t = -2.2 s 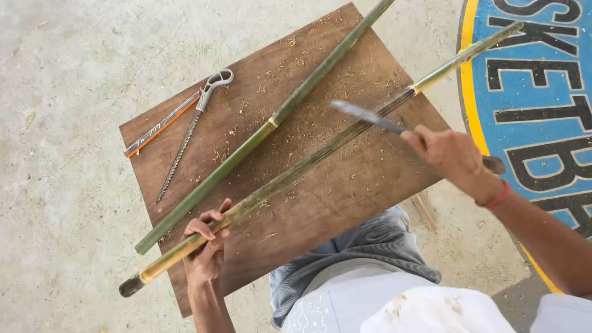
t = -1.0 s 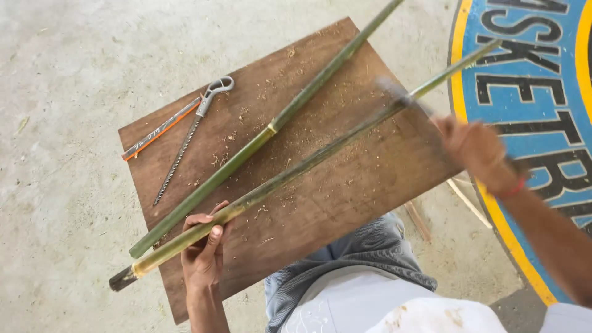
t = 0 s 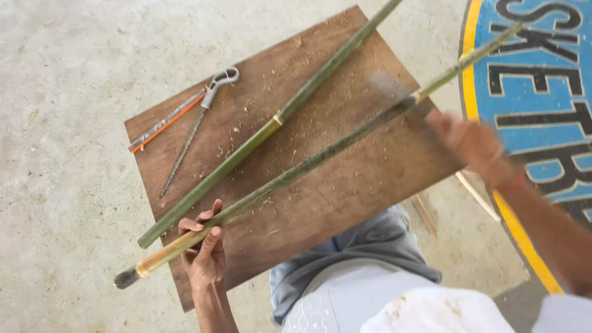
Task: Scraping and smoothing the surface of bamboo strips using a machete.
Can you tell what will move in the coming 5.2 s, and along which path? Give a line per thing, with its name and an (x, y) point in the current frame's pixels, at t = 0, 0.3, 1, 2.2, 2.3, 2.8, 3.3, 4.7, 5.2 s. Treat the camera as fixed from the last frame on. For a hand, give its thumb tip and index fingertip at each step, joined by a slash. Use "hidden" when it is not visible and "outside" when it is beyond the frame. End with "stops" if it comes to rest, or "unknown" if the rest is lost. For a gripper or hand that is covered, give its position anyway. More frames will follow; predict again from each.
machete: (439, 125) (424, 137) (434, 131) (432, 83) (432, 94) (390, 56) (383, 73) (359, 101) (353, 96)
green bamboo pole with yellow patch and dark tip: (324, 155) (331, 155) (320, 145) (318, 109) (322, 107) (310, 111) (304, 124) (286, 170) (286, 170)
left hand: (216, 231)/(200, 229) (229, 241)/(217, 239) (209, 213)/(201, 209) (221, 114)/(225, 118) (218, 113)/(227, 119) (158, 168)/(180, 159) (142, 241)/(136, 220) outside outside
right hand: (423, 129)/(440, 137) (411, 144)/(427, 143) (418, 130)/(439, 133) (421, 104)/(451, 95) (416, 97)/(448, 73) (392, 69)/(397, 53) (373, 77)/(375, 59) (345, 109)/(357, 74) (342, 104)/(353, 70)

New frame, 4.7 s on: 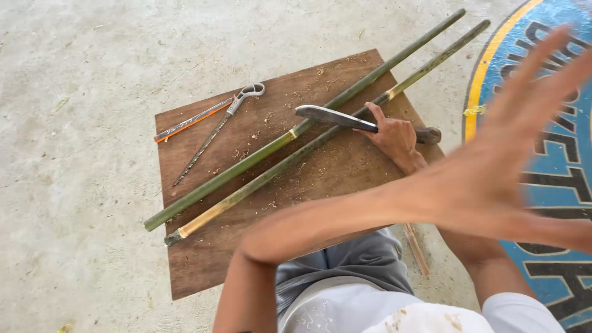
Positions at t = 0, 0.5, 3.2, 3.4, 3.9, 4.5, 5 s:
machete: (368, 127) (363, 123) (365, 117) (401, 91) (396, 108) (399, 145) (366, 183)
long peeled wooden stick: hidden hidden (571, 126) (573, 117) (392, 99) (182, 77) (219, 139)
shorter knotty peeled wooden stick: hidden hidden outside (588, 79) (454, 67) (203, 45) (213, 131)
left hand: outside outside (543, 190)/(538, 128) (524, 200)/(519, 147) unknown
right hand: (356, 131)/(369, 103) (353, 128)/(366, 101) (361, 117)/(373, 103) (393, 96)/(406, 92) (393, 121)/(400, 134) (390, 150)/(398, 151) (351, 192)/(355, 169)

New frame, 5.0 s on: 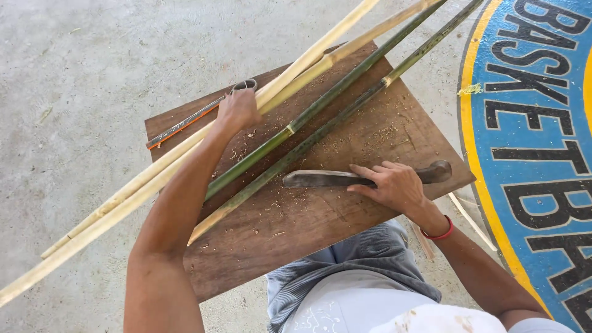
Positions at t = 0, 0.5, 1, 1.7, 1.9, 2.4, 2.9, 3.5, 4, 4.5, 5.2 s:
green bamboo pole with yellow patch and dark tip: (324, 130) (324, 130) (324, 130) (324, 130) (324, 130) (324, 130) (324, 130) (324, 130) (324, 130) (317, 125) (343, 116)
dry pale bamboo pole: (319, 68) (305, 71) (290, 100) (290, 100) (290, 100) (290, 100) (290, 100) (301, 98) (297, 92) (297, 97) (297, 97)
long peeled wooden stick: (208, 141) (204, 153) (234, 122) (215, 132) (212, 132) (215, 135) (206, 136) stops
shorter knotty peeled wooden stick: (199, 137) (236, 126) (223, 149) (223, 149) (223, 149) (232, 161) (271, 104) stops
left hand: (259, 122)/(248, 110) (257, 129)/(243, 115) (260, 107)/(256, 107) (259, 99)/(253, 95) (256, 98)/(251, 96) (256, 108)/(253, 99) (255, 123)/(239, 100) (271, 134)/(261, 126) (260, 124)/(253, 128) (280, 166)/(255, 142) (256, 175)/(238, 145)
right hand: (352, 190)/(355, 166) (349, 189)/(352, 164) (349, 189)/(351, 166) (349, 185)/(352, 165) (344, 160)/(346, 145) (278, 110)/(274, 99) (323, 62)/(325, 57) (377, 115)/(374, 103) (367, 120)/(365, 110) (346, 115)/(338, 104) (355, 109)/(349, 75)

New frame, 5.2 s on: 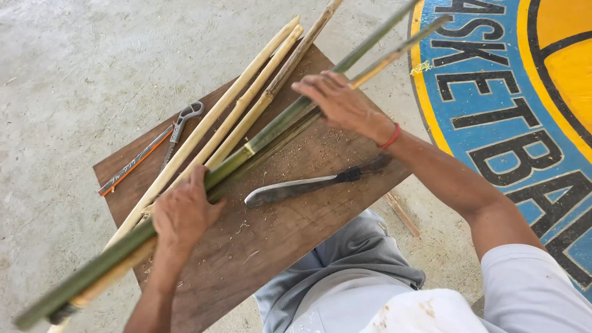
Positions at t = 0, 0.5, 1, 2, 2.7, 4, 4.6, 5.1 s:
machete: (322, 182) (322, 182) (322, 182) (322, 182) (322, 182) (390, 109) (336, 144) (338, 127)
green bamboo pole with yellow patch and dark tip: (291, 131) (316, 100) (493, 90) (468, 190) (395, 215) stops
green bamboo pole: (250, 149) (318, 83) (510, 86) (482, 193) (413, 183) stops
dry pale bamboo pole: (252, 115) (252, 115) (252, 115) (252, 115) (252, 115) (286, 122) (307, 111) (310, 128)
left hand: (225, 203)/(199, 177) (240, 66)/(229, 56) unknown
right hand: (313, 115)/(296, 86) (438, 117)/(467, 93) (489, 176)/(499, 177) (419, 163)/(428, 161) (443, 131)/(446, 128) (402, 122)/(410, 129) (348, 144)/(355, 139) (343, 133)/(364, 133)

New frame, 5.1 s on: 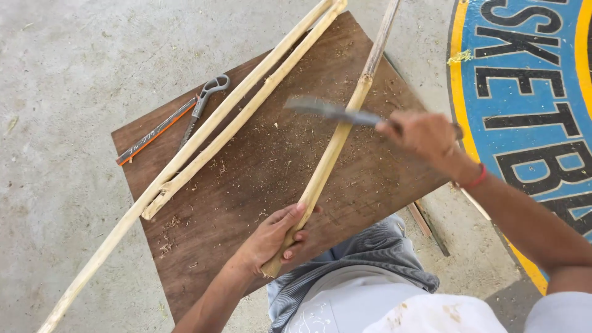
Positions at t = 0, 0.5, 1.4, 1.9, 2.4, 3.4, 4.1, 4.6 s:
machete: (375, 119) (383, 121) (395, 133) (365, 166) (451, 66) (374, 157) (380, 142) (365, 160)
dry pale bamboo pole: (348, 118) (354, 124) (362, 123) (357, 121) (358, 119) (358, 125) (356, 115) (354, 116)
left hand: (299, 203)/(319, 213) (301, 210)/(319, 219) (301, 214)/(313, 224) (298, 211)/(318, 220) (294, 222)/(312, 231) (297, 211)/(321, 223) (304, 205)/(309, 211) (298, 210)/(313, 214)
right hand: (381, 127)/(402, 129) (392, 132)/(402, 132) (401, 142)/(422, 142) (382, 157)/(400, 150) (395, 156)/(415, 154) (384, 164)/(404, 154) (385, 148)/(410, 144) (384, 153)/(400, 146)

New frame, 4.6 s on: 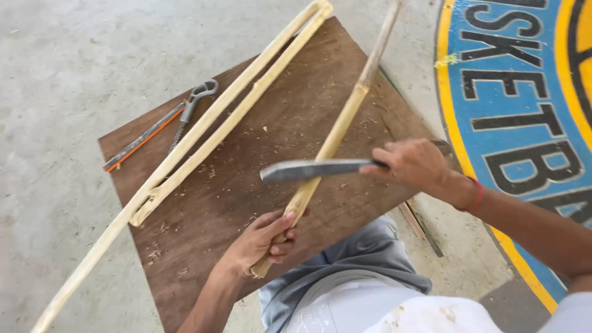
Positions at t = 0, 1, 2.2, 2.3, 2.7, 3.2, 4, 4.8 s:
machete: (356, 166) (367, 142) (387, 135) (372, 147) (407, 94) (393, 120) (358, 170) (360, 177)
dry pale bamboo pole: (343, 123) (340, 129) (345, 138) (344, 133) (342, 128) (342, 134) (341, 124) (340, 129)
left hand: (290, 218)/(306, 220) (287, 223)/(297, 228) (286, 230)/(297, 226) (286, 228)/(297, 223) (287, 229)/(298, 216) (286, 231)/(297, 225) (283, 219)/(297, 215) (293, 230)/(292, 211)
right hand: (374, 158)/(390, 151) (376, 152)/(397, 147) (392, 135)/(409, 136) (384, 147)/(404, 145) (396, 128)/(413, 128) (392, 137)/(403, 133) (377, 162)/(392, 157) (378, 163)/(392, 160)

